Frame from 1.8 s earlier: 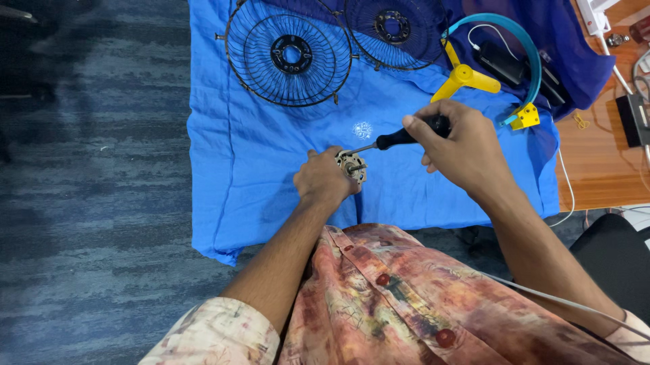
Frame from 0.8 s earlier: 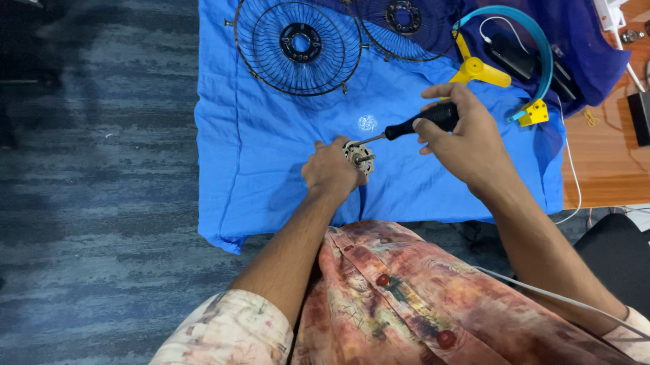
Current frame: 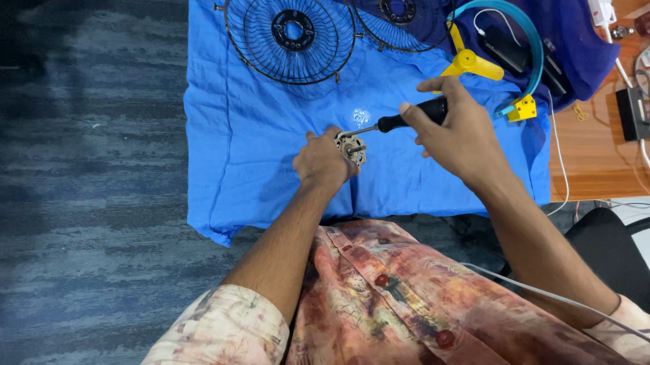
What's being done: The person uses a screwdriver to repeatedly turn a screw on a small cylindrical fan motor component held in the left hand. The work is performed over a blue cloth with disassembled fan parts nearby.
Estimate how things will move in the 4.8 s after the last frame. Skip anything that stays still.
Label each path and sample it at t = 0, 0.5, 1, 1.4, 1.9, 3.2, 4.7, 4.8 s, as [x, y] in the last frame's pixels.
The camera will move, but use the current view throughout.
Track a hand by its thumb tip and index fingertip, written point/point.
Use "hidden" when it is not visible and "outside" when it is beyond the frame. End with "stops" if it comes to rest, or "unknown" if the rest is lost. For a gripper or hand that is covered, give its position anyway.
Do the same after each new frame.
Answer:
small cylindrical metal fan motor: [350, 149] [349, 148] [350, 149] [350, 150] [349, 149] [347, 149] [296, 131] [295, 129]
long screwdriver with black handle: [396, 121] [394, 115] [395, 107] [393, 116] [393, 118] [395, 112] [348, 97] [347, 97]
left hand: [357, 171]/[338, 134] [354, 170]/[338, 132] [356, 169]/[340, 133] [356, 169]/[341, 133] [353, 170]/[338, 131] [352, 172]/[335, 129] [295, 142]/[285, 106] [297, 139]/[283, 103]
right hand: [408, 113]/[426, 98] [404, 109]/[412, 82] [409, 96]/[420, 85] [400, 94]/[411, 92] [398, 110]/[409, 80] [408, 104]/[416, 86] [358, 99]/[363, 78] [362, 103]/[365, 79]

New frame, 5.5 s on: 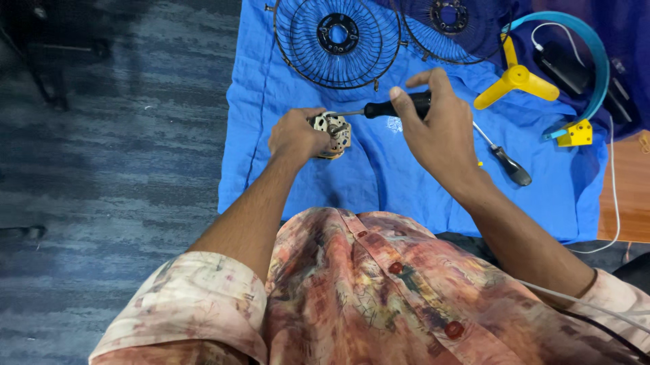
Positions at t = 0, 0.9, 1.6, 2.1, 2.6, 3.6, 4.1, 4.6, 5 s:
small cylindrical metal fan motor: [331, 134] [344, 125] stops
long screwdriver with black handle: [381, 108] [391, 86] [399, 96] [397, 96] [399, 94] [393, 93] [396, 96] [393, 95] [387, 98]
left hand: [331, 146]/[322, 111] [341, 132]/[336, 100] [349, 134]/[339, 109] [344, 138]/[335, 107] stops
right hand: [396, 99]/[414, 86] [407, 94]/[414, 58] [418, 85]/[434, 76] [417, 83]/[426, 72] [417, 74]/[433, 73] [412, 66]/[423, 79] [405, 89]/[416, 67] [406, 81]/[431, 59] [397, 83]/[412, 57]

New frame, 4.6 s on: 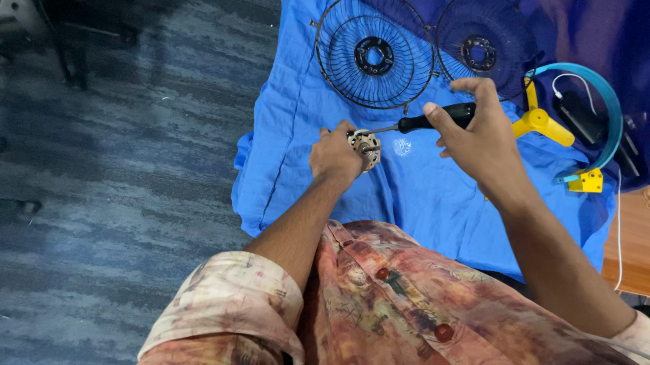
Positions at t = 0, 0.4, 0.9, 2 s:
right hand: [430, 111]/[455, 93] [422, 112]/[438, 90] [430, 121]/[436, 117] [426, 109]/[438, 114]

